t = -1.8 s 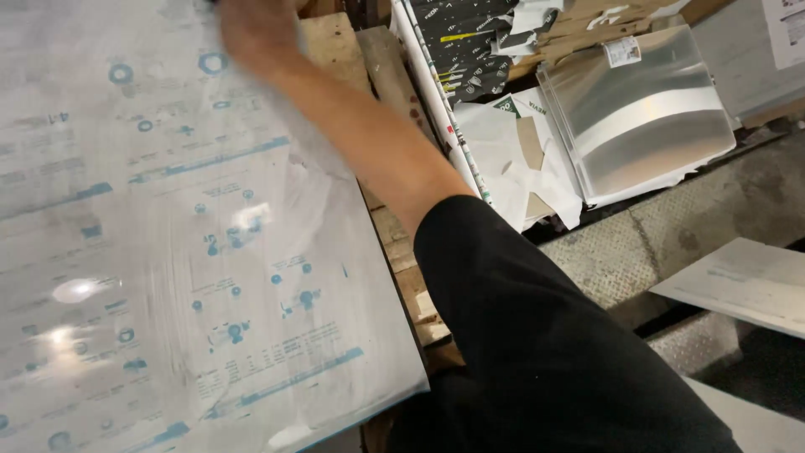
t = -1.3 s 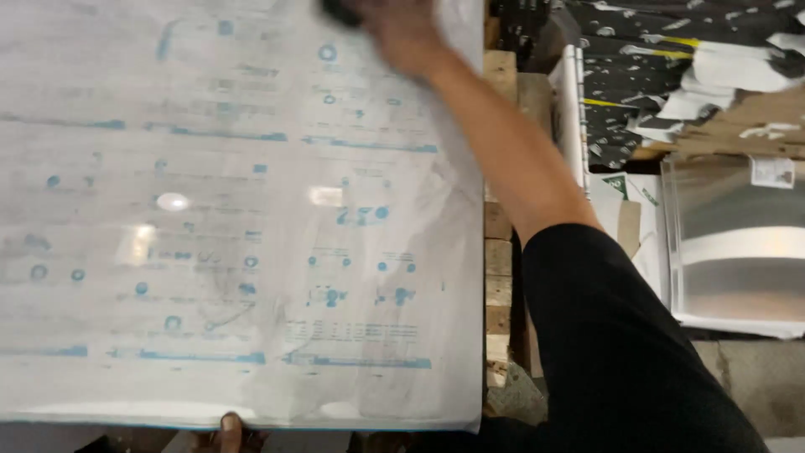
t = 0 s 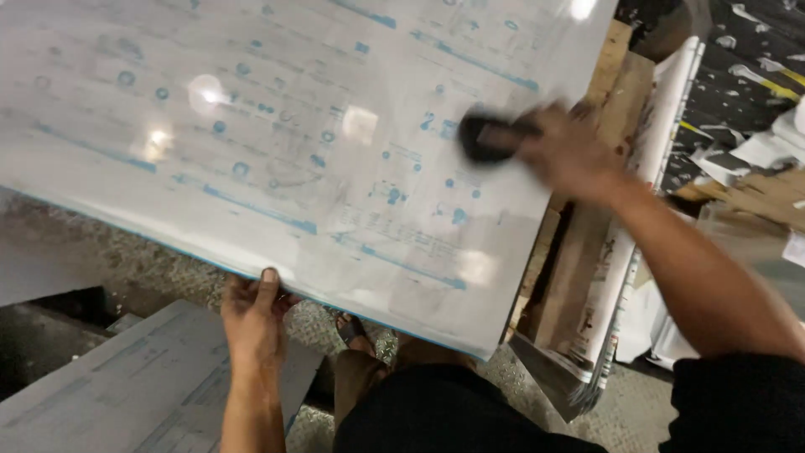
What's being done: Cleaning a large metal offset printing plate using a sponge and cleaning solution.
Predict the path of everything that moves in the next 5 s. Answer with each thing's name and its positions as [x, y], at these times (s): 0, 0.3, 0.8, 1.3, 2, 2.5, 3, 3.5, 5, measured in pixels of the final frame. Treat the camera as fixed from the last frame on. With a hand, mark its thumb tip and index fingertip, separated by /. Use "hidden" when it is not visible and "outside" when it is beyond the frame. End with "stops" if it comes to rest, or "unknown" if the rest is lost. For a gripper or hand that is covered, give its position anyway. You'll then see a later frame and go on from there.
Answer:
large metal printing plate with blue diagrams: [302, 107] [294, 124] [263, 87] [299, 54] [283, 65] [261, 75] [285, 87] [269, 135] [182, 144]
small black sponge: [491, 136] [434, 30] outside [270, 15] outside outside [372, 256] [305, 269] [359, 237]
left hand: [267, 273]/[256, 263] [273, 276]/[267, 265] [273, 267]/[271, 260] [275, 260]/[271, 250] [284, 260]/[280, 253] [271, 266]/[268, 256] [260, 270]/[257, 262] [240, 250]/[242, 237] [247, 273]/[254, 260]
right hand: [530, 158]/[492, 138] [459, 102]/[445, 71] outside [310, 37]/[270, 19] outside outside [417, 249]/[367, 235] [351, 297]/[320, 259] [365, 282]/[357, 239]

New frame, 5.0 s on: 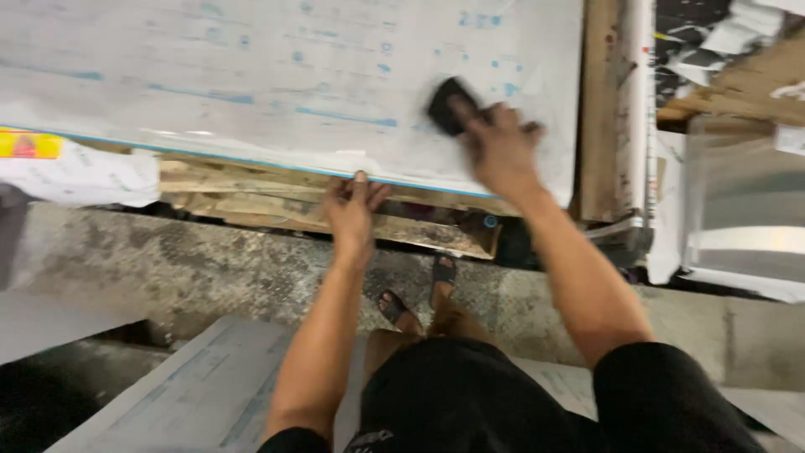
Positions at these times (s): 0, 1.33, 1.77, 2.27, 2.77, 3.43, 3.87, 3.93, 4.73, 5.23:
large metal printing plate with blue diagrams: [302, 69] outside outside outside outside outside outside outside outside outside
small black sponge: [454, 107] outside outside outside outside [397, 87] [430, 27] [435, 18] [394, 252] [359, 182]
left hand: [358, 178]/[357, 173] [357, 203]/[336, 199] [367, 184]/[348, 179] [372, 187]/[350, 175] [374, 179]/[358, 174] [381, 158]/[374, 158] [367, 139]/[354, 135] [362, 139]/[346, 136] [343, 340]/[347, 339] [349, 377]/[349, 375]
right hand: [462, 149]/[453, 109] outside outside outside [300, 9]/[266, 9] [432, 115]/[397, 109] unknown

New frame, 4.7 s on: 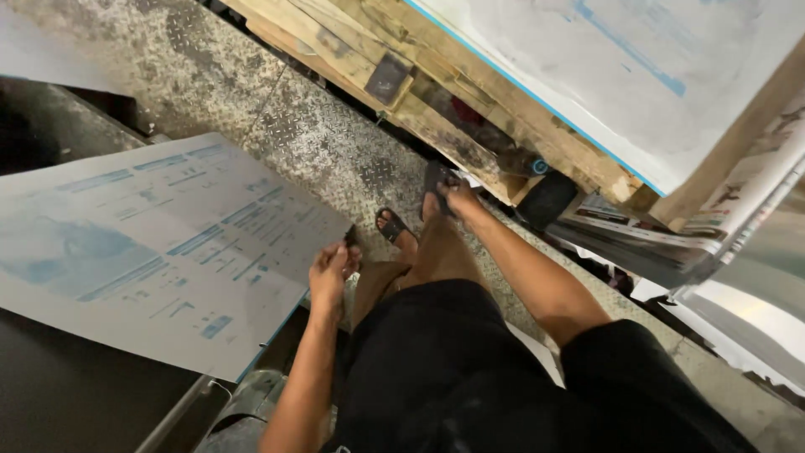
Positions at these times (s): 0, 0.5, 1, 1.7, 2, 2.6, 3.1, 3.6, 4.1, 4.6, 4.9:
small black sponge: [439, 181] [434, 84] [437, 150] stops
large black sponge: [547, 201] [547, 201] [547, 201] [566, 257] [592, 250] [543, 274] [693, 331] hidden hidden hidden hidden
plastic bottle with blue cap: [531, 165] [531, 165] [531, 165] [542, 225] [552, 220] [405, 292] outside outside outside outside outside
left hand: [343, 250]/[346, 250] [331, 288]/[332, 285] [376, 254]/[372, 244] [536, 228]/[517, 191] [538, 226]/[519, 190] [413, 248]/[388, 224] [270, 47]/outside outside outside outside outside
right hand: [440, 184]/[447, 185] [429, 109]/[447, 99] [502, 226]/[521, 215] [519, 245]/[573, 258] [538, 250]/[588, 256] [514, 250]/[513, 218] [567, 223]/[533, 180] [736, 218]/[713, 150] [764, 283]/[740, 233] [738, 240]/[729, 201] [722, 196]/[702, 168]

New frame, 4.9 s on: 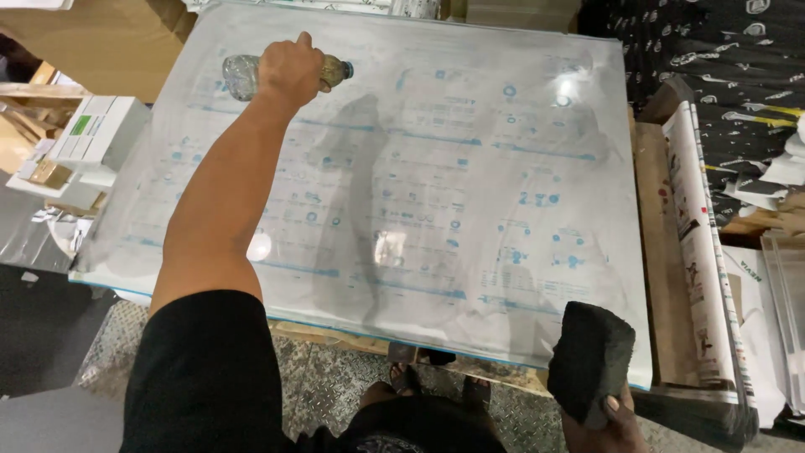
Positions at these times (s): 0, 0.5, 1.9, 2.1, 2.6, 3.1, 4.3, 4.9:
large black sponge: [591, 362] [568, 343] [346, 335] [358, 336] [455, 339] [608, 351] [576, 351] [563, 368]
plastic bottle with blue cap: [287, 74] [191, 103] [287, 269] [308, 265] [384, 264] [326, 118] [71, 166] [167, 331]
left hand: [323, 87]/[305, 69] [237, 113]/[206, 91] [292, 304]/[249, 272] [302, 309]/[266, 275] [378, 311]/[374, 268] [370, 156]/[350, 132] [136, 171]/[101, 158] [229, 340]/[186, 335]
right hand: [610, 392]/[602, 347] [586, 373]/[580, 325] [333, 341]/[298, 316] [336, 334]/[313, 318] [430, 318]/[446, 311] [600, 357]/[621, 318] [570, 361]/[576, 314] [556, 372]/[559, 337]

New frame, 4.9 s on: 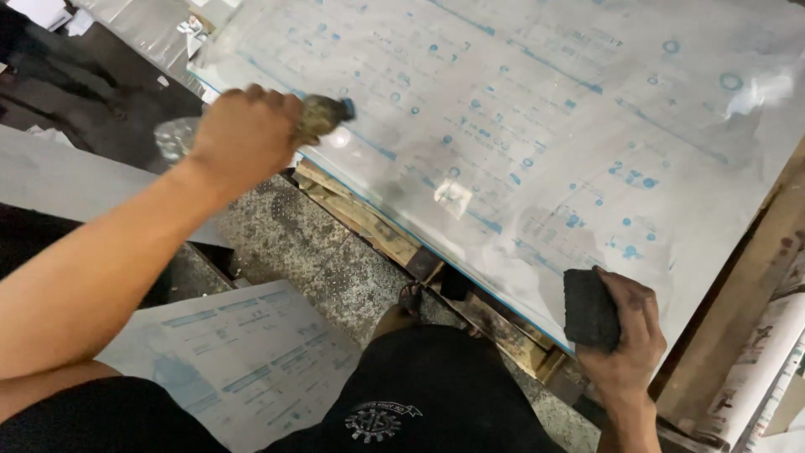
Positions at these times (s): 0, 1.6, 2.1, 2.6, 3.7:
large black sponge: [590, 308] [637, 377] [593, 434] outside outside
plastic bottle with blue cap: [258, 128] [185, 39] [297, 208] [205, 223] hidden
left hand: [307, 141]/[276, 119] [309, 57]/[287, 34] [333, 216]/[314, 199] [274, 199]/[252, 188] [597, 389]/[586, 366]
right hand: [580, 309]/[604, 272] [617, 381]/[653, 343] [584, 446]/[602, 402] outside outside

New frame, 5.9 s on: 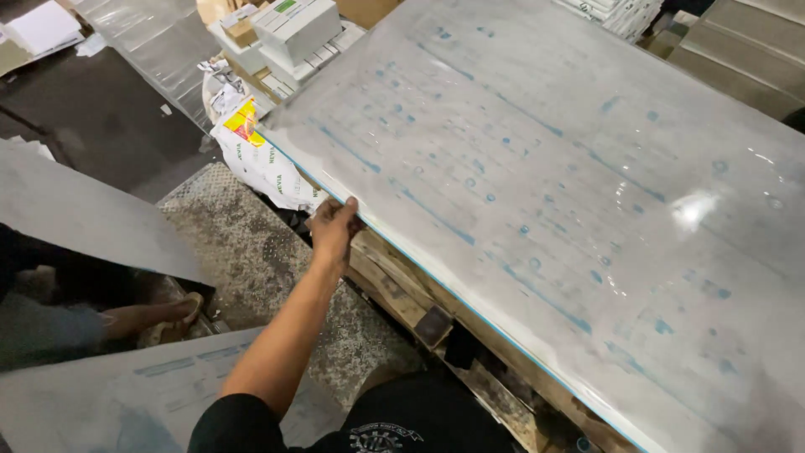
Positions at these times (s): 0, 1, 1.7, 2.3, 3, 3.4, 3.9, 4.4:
large metal printing plate with blue diagrams: [553, 176] [496, 157] [473, 153] [481, 171] [482, 179] [470, 174] [437, 138] [433, 117]
large black sponge: hidden [652, 265] [495, 186] [328, 106] [355, 125] [543, 257] [299, 103] [293, 103]
left hand: [351, 200]/[351, 203] [277, 127]/[280, 111] [274, 117]/[278, 104] [277, 119]/[283, 107] [279, 118]/[283, 106] [273, 114]/[276, 103] [284, 122]/[288, 101] [288, 123]/[286, 107]

